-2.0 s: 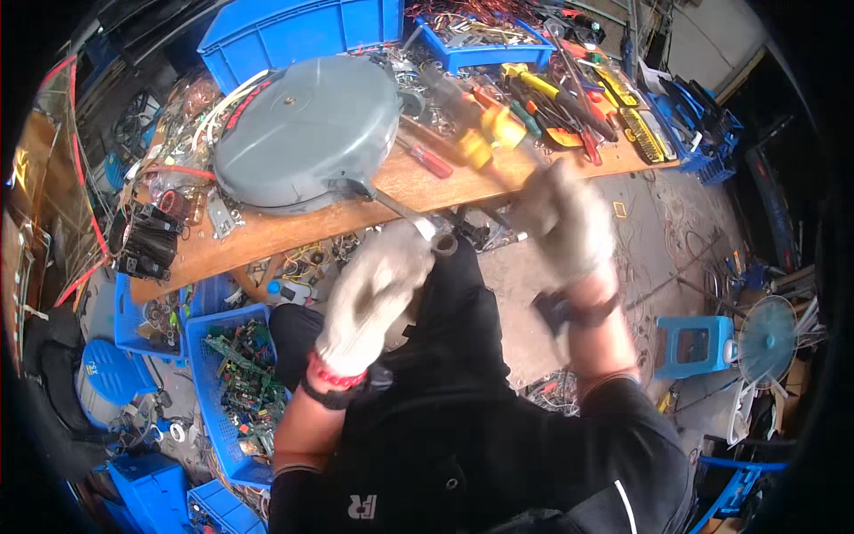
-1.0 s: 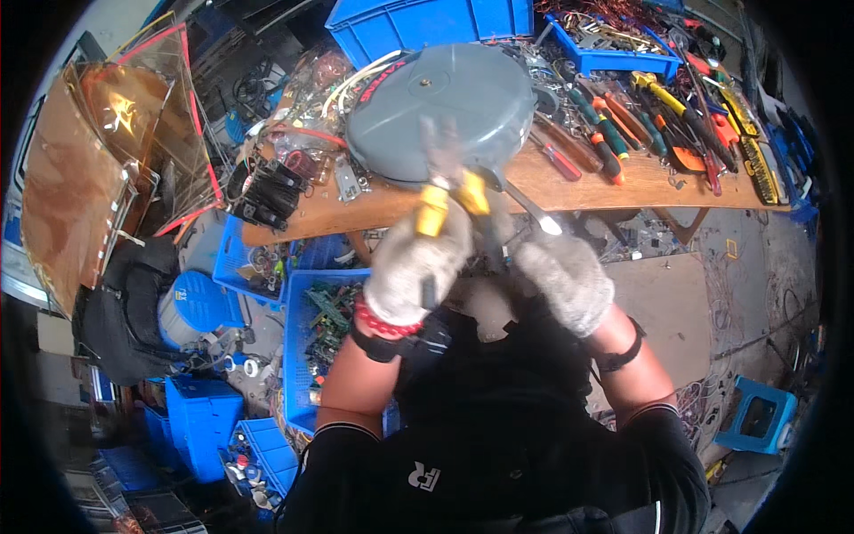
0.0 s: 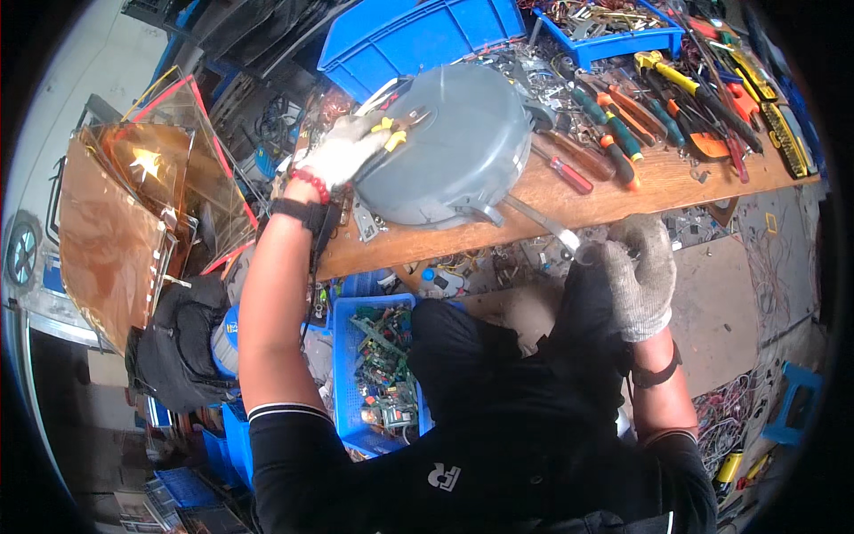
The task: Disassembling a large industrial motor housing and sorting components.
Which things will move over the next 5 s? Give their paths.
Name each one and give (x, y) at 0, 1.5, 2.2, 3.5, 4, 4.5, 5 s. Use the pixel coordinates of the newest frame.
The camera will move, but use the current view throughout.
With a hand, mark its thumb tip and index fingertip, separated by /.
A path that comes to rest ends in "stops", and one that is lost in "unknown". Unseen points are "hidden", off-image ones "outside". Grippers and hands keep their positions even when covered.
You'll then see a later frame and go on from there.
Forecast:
gray round plastic housing: (444, 144) (443, 143) (449, 146) (444, 131) (311, 144) (338, 199) (355, 201)
yellow and black pliers: (390, 133) (379, 140) (381, 142) (363, 153) (318, 209) hidden hidden
long offset ring wrench: (534, 215) (529, 212) (533, 213) (509, 243) (407, 166) (422, 190) (462, 203)
left hand: (388, 140)/(381, 117) (369, 155)/(371, 127) (376, 151)/(373, 134) (371, 171)/(351, 143) (331, 201)/(319, 183) (370, 249)/(369, 231) (355, 253)/(369, 238)
right hand: (610, 248)/(619, 240) (589, 251)/(599, 247) (576, 240)/(574, 230) (506, 285)/(509, 271) (467, 263)/(468, 238) (490, 268)/(494, 248) (567, 259)/(563, 240)

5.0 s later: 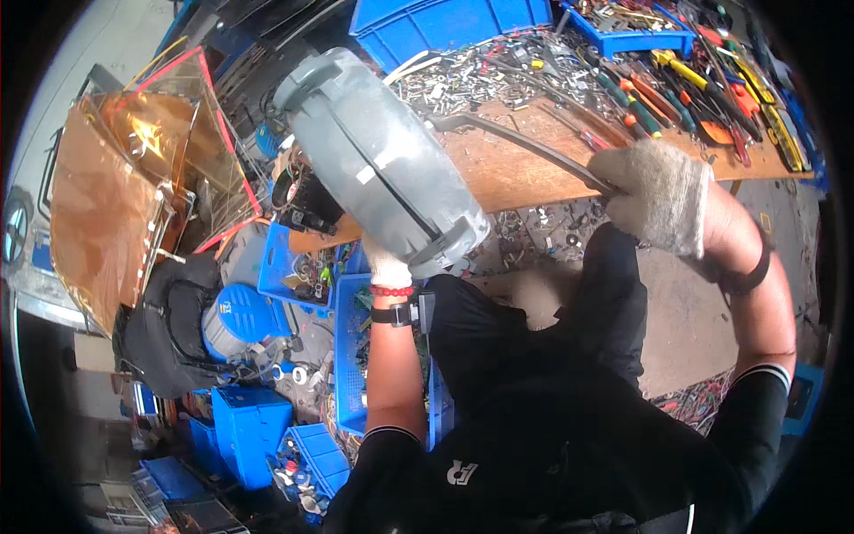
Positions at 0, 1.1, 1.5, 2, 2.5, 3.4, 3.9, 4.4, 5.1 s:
gray round plastic housing: (382, 163) (346, 178) (373, 166) (358, 188) (417, 232) (497, 99) (472, 89) (447, 79) (421, 84)
yellow and black pliers: hidden hidden hidden hidden hidden (422, 129) (427, 143) (422, 116) (416, 147)
long offset ring wrench: (527, 144) (463, 167) (489, 171) (468, 179) (499, 184) hidden hidden (499, 24) (570, 4)
left hand: (378, 217)/(394, 202) (383, 198)/(400, 186) (370, 208)/(384, 195) (383, 232)/(391, 219) (400, 228)/(404, 212) (449, 147)/(442, 131) (445, 163)/(424, 143) (448, 131)/(441, 121) (401, 156)/(408, 141)
right hand: (623, 197)/(617, 182) (546, 274)/(531, 260) (538, 250)/(546, 222) (519, 260)/(529, 247) (523, 273)/(518, 243) (519, 203)/(527, 193) (524, 197)/(513, 181) (504, 175)/(524, 114) (496, 117)/(523, 88)

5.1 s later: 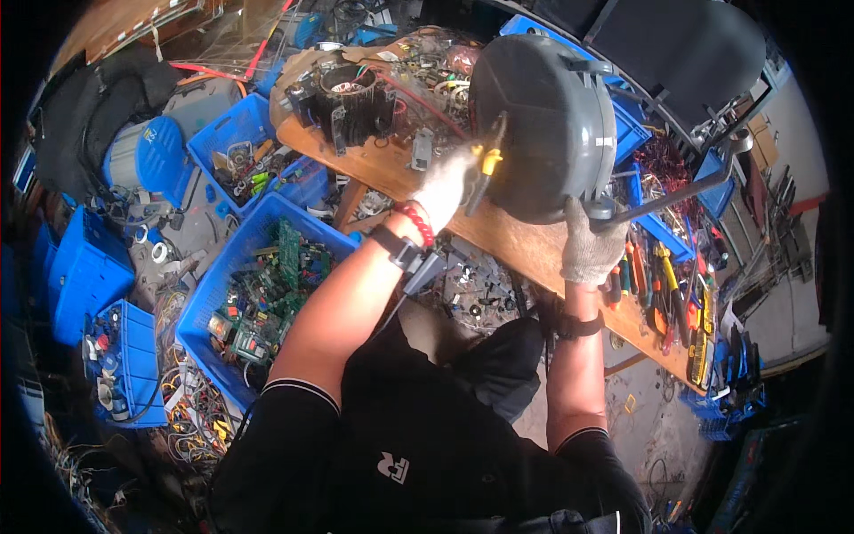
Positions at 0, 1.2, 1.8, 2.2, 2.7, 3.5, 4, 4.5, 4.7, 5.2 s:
yellow and black pliers: (486, 159) (448, 147) (442, 137) (433, 132) (451, 150) (451, 149) (451, 145) (458, 152) (457, 154) (470, 153)
long offset ring wrench: (678, 195) (650, 193) (646, 179) (628, 180) (629, 182) (669, 174) (666, 168) (634, 170) stops
left hand: (471, 153)/(482, 148) (445, 150)/(451, 170) (429, 144)/(430, 149) (419, 129)/(420, 140) (447, 144)/(440, 133) (439, 154)/(442, 154) (439, 158)/(440, 155) (446, 167)/(459, 154) (444, 176)/(458, 156) (467, 182)/(471, 167)
right hand: (568, 200)/(598, 200) (562, 198)/(597, 196) (557, 200)/(588, 196) (557, 198)/(586, 192) (556, 195)/(590, 191) (558, 198)/(594, 194) (557, 197)/(587, 196) (546, 198)/(579, 193) stops

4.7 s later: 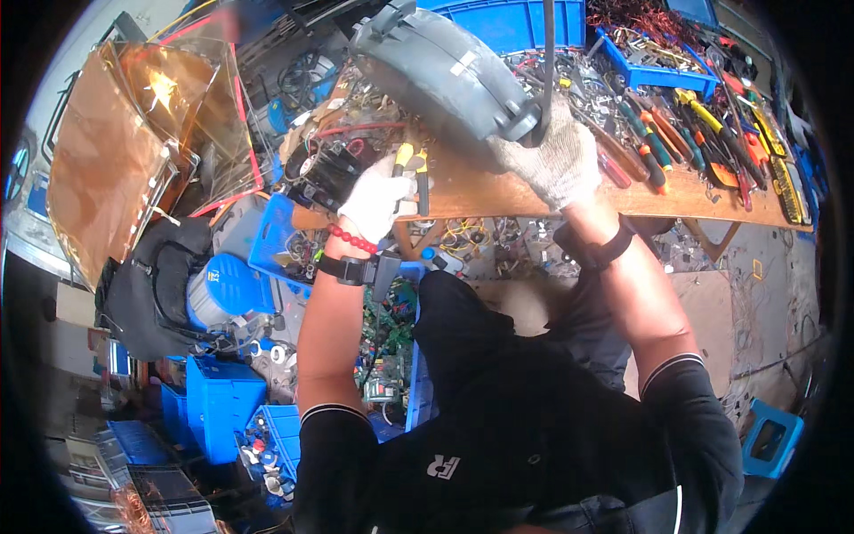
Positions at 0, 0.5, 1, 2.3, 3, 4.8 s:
gray round plastic housing: (443, 83) (449, 82) (446, 81) (454, 84) (457, 88) (420, 127)
yellow and black pliers: (411, 158) (419, 150) (420, 156) (441, 137) (433, 144) hidden
long offset ring wrench: (550, 51) (555, 54) (542, 63) (575, 51) (582, 56) (602, 127)
left hand: (411, 184)/(417, 157) (433, 176)/(431, 158) (422, 180)/(423, 163) (470, 160)/(462, 151) (462, 154)/(450, 150) (434, 185)/(442, 173)
right hand: (490, 145)/(526, 111) (495, 140)/(530, 110) (493, 144)/(521, 117) (490, 150)/(530, 119) (489, 158)/(535, 124) (603, 215)/(604, 207)

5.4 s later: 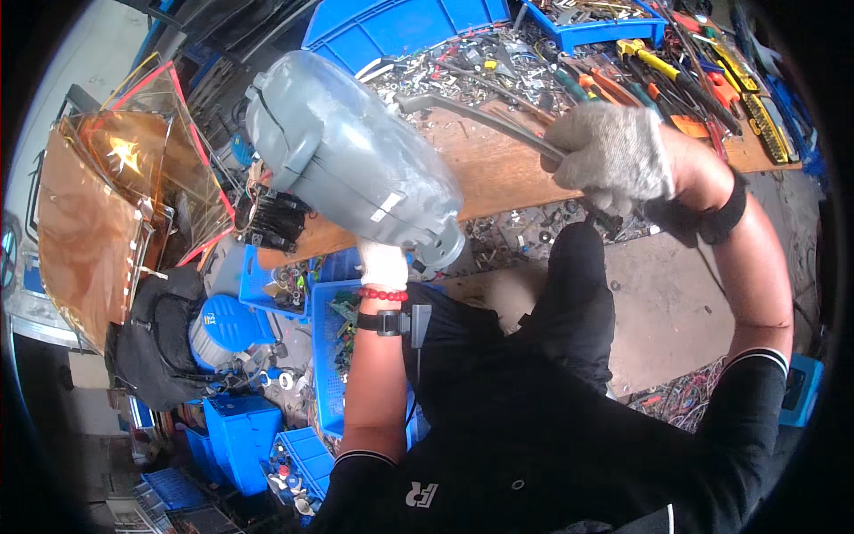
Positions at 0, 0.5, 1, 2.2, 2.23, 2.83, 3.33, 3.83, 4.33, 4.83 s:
gray round plastic housing: (354, 156) (352, 162) (372, 149) (343, 177) (344, 179) (349, 169) (337, 181) (348, 182) stops
long offset ring wrench: (487, 120) (416, 92) (407, 81) (423, 96) (423, 96) (442, 112) (492, 120) stops
left hand: (365, 207)/(375, 188) (366, 206)/(379, 189) (370, 207)/(386, 190) (384, 244)/(378, 223) (387, 247)/(381, 226) (384, 246)/(380, 232) (384, 243)/(381, 236) (389, 252)/(384, 235) stops
right hand: (564, 175)/(566, 176) (542, 90)/(549, 116) (512, 99)/(500, 102) (489, 98)/(478, 90) (489, 100)/(478, 92) (508, 149)/(517, 140) (431, 101)/(427, 94) (331, 128)/(331, 132) (323, 129)/(329, 127) (326, 126)/(335, 125)

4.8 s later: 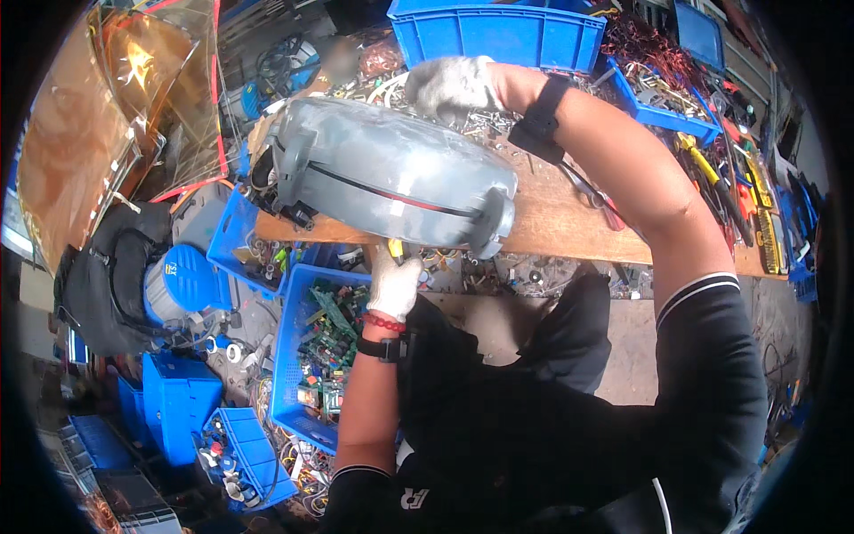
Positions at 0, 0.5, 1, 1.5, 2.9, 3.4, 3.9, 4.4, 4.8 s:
gray round plastic housing: (394, 174) (392, 187) (395, 211) (420, 207) (429, 197) (431, 198) (426, 200) (417, 203) (451, 148)
small metal nut: hidden (415, 131) (401, 152) hidden (417, 153) hidden hidden hidden hidden
left hand: (415, 258)/(413, 237) (413, 249)/(404, 228) (427, 257)/(418, 238) (440, 243)/(432, 228) (439, 263)/(438, 250) (442, 243)/(445, 230) (441, 245)/(448, 233) (456, 246)/(466, 236) (480, 163)/(494, 162)
right hand: (409, 106)/(411, 108) (404, 105)/(412, 116) (405, 133)/(394, 124) (398, 166)/(403, 149) (403, 146)/(433, 140) (419, 157)/(418, 142) (516, 97)/(517, 84) (483, 299)/(468, 225) (527, 178)/(512, 106)

